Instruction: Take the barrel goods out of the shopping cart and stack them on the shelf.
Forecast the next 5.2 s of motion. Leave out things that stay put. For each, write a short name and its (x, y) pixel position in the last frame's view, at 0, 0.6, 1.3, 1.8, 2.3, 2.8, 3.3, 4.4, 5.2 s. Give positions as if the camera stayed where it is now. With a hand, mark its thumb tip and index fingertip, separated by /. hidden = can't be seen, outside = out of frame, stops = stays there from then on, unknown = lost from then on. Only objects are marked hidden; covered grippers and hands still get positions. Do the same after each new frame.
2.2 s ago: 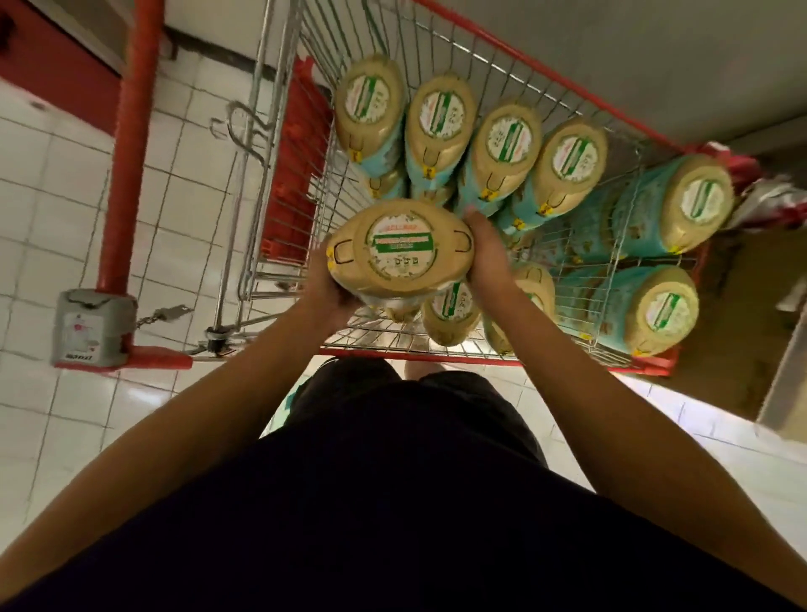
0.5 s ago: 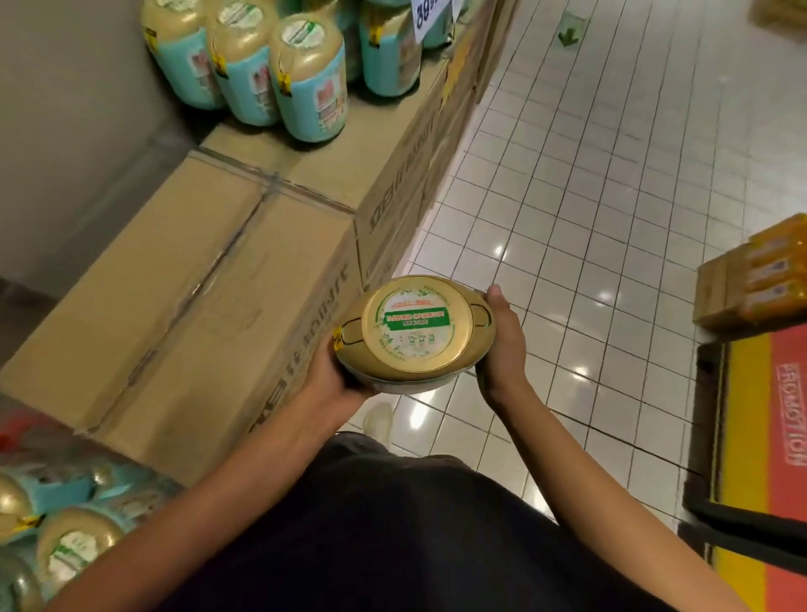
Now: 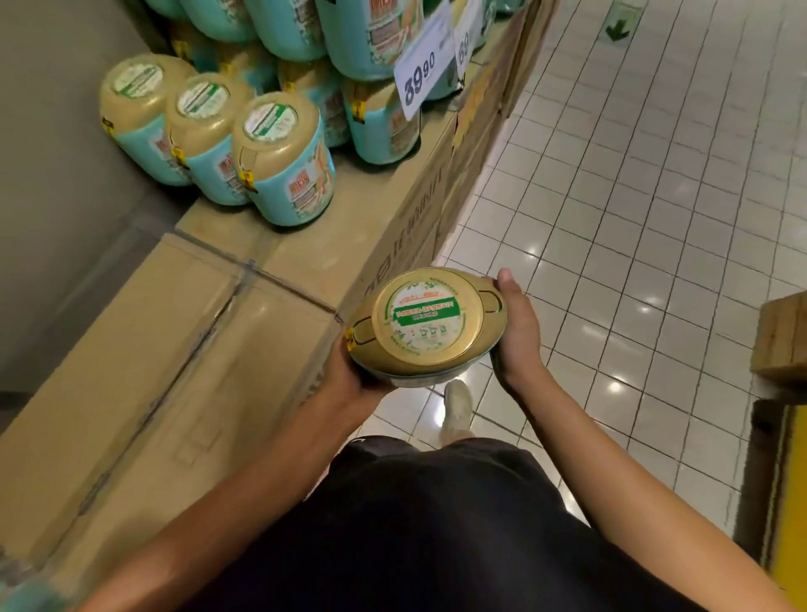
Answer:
teal barrel with gold lid: (425, 326) (376, 223) (353, 189) (357, 184) (359, 177) stops
left hand: (370, 316)/(397, 315) (327, 248)/(348, 240) (304, 215)/(329, 212) (309, 212)/(323, 203) (323, 267)/(334, 266) (299, 495)/(324, 478) outside outside outside
right hand: (501, 269)/(473, 304) (410, 147)/(401, 174) (391, 163)/(385, 165) (391, 156)/(383, 158) (413, 203)/(400, 217) (416, 377)/(399, 392) outside outside outside

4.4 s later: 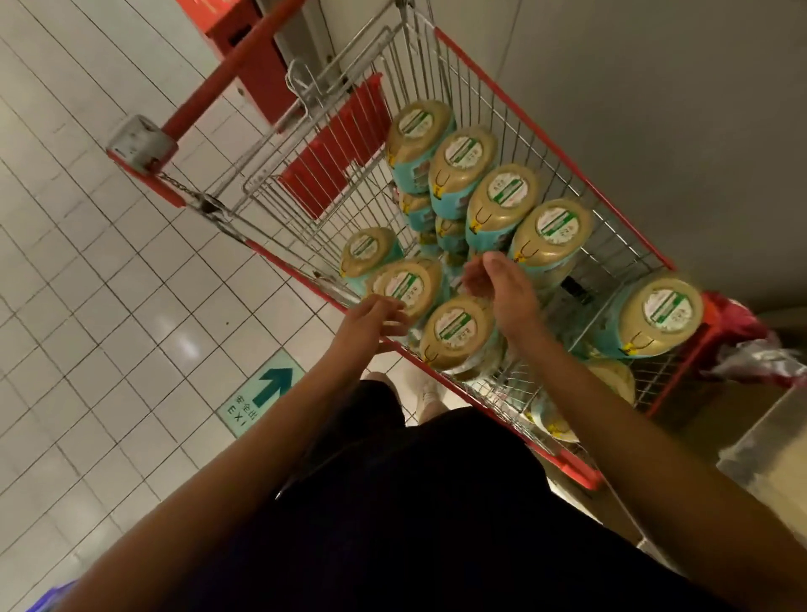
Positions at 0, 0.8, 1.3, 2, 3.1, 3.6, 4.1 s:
teal barrel with gold lid: (409, 290) (414, 298) (413, 276) (485, 241) outside outside outside
left hand: (392, 306)/(405, 310) (394, 279)/(396, 293) (404, 259)/(414, 286) (437, 206)/(459, 235) outside outside outside
right hand: (488, 260)/(467, 275) (425, 249)/(425, 267) (444, 241)/(440, 251) (572, 250)/(529, 243) outside outside outside

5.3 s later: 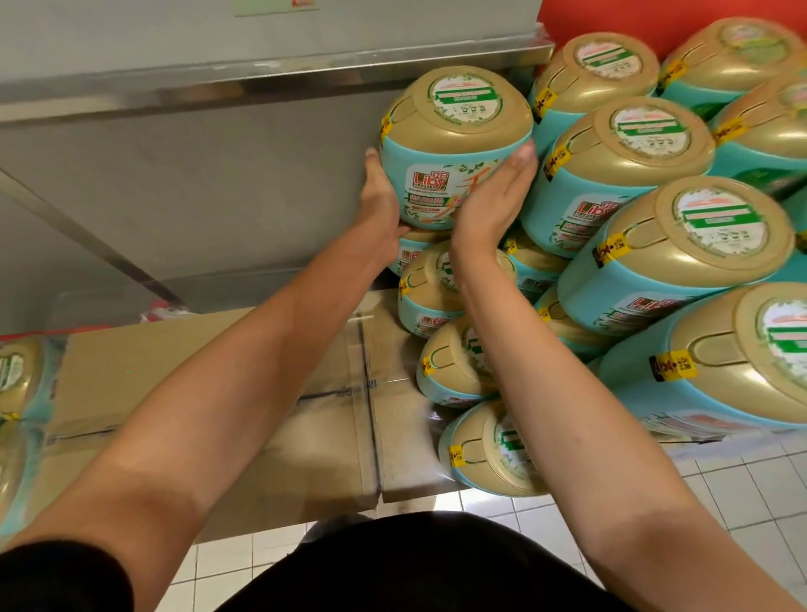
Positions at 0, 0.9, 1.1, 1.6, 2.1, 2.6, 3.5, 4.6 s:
left hand: (368, 153)/(417, 172) (421, 255)/(394, 211) (418, 255)/(390, 210) (417, 255)/(387, 208) (340, 299)/(338, 280) outside outside outside
right hand: (521, 157)/(508, 144) (422, 226)/(482, 187) (415, 225)/(480, 192) (421, 229)/(481, 188) (418, 262)/(451, 230) (67, 508)/(46, 508) outside outside

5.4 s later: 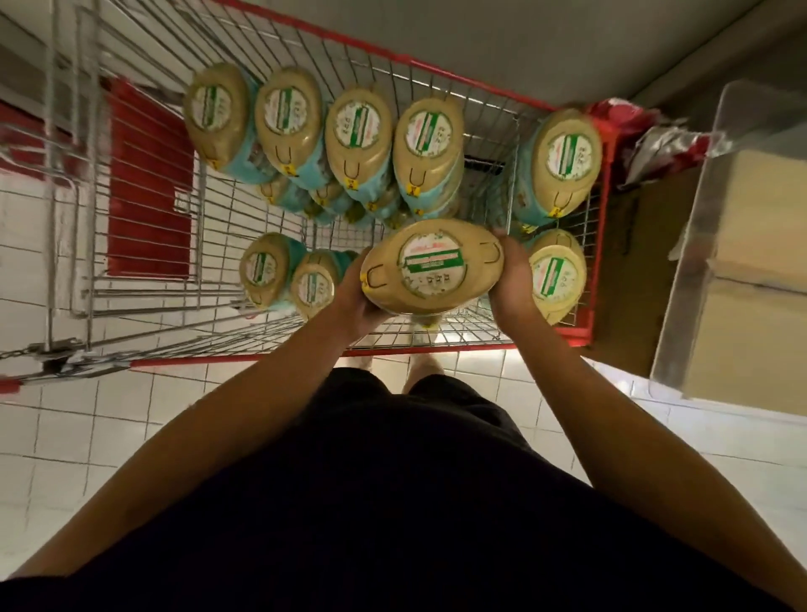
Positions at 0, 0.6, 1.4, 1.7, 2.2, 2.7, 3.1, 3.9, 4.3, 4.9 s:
teal barrel with gold lid: (431, 268) (548, 403) outside outside outside outside outside outside outside outside
left hand: (388, 251)/(414, 258) (525, 348)/(533, 360) outside outside outside outside outside outside outside outside
right hand: (493, 230)/(469, 242) (609, 405)/(591, 421) outside outside outside outside outside outside outside outside

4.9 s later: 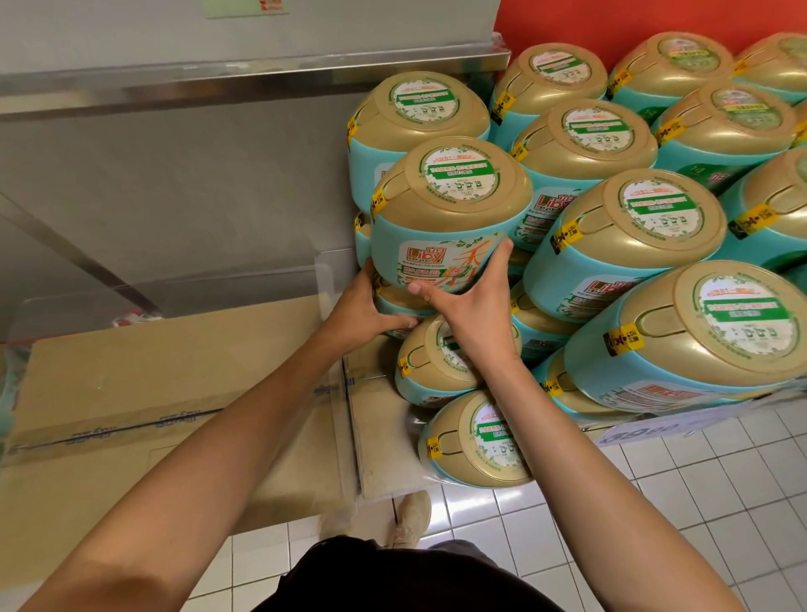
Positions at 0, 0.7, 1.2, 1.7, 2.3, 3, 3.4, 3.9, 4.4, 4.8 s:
left hand: (422, 324)/(393, 258) (378, 360)/(365, 324) (217, 471)/(218, 442) outside outside outside outside outside outside outside
right hand: (410, 281)/(478, 238) (442, 322)/(494, 270) (282, 460)/(275, 429) outside outside outside outside outside outside outside

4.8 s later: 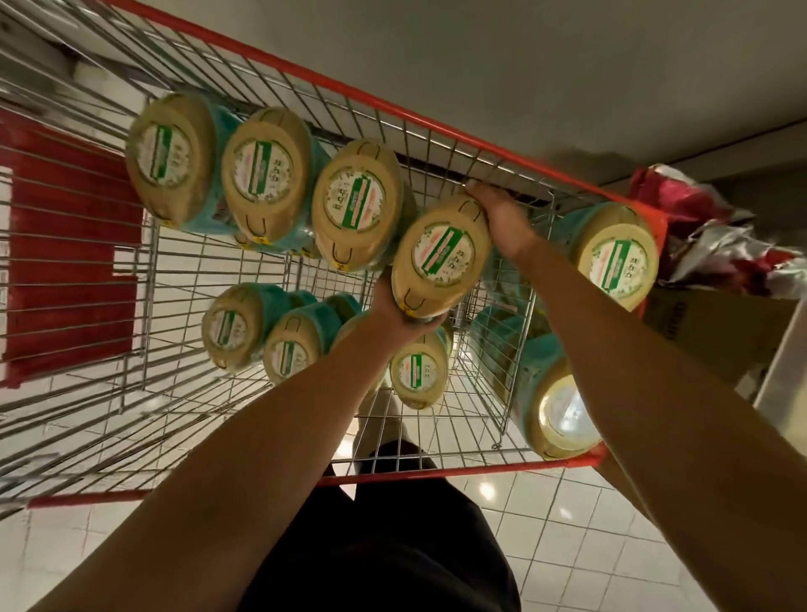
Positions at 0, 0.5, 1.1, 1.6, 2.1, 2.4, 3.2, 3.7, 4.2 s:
teal barrel with gold lid: (441, 256) (426, 313) outside outside outside outside outside outside outside
left hand: (417, 262)/(427, 275) (359, 294)/(401, 302) (355, 488)/(402, 478) outside outside outside outside outside outside
right hand: (471, 180)/(456, 212) (521, 264)/(481, 273) outside outside outside outside outside outside outside

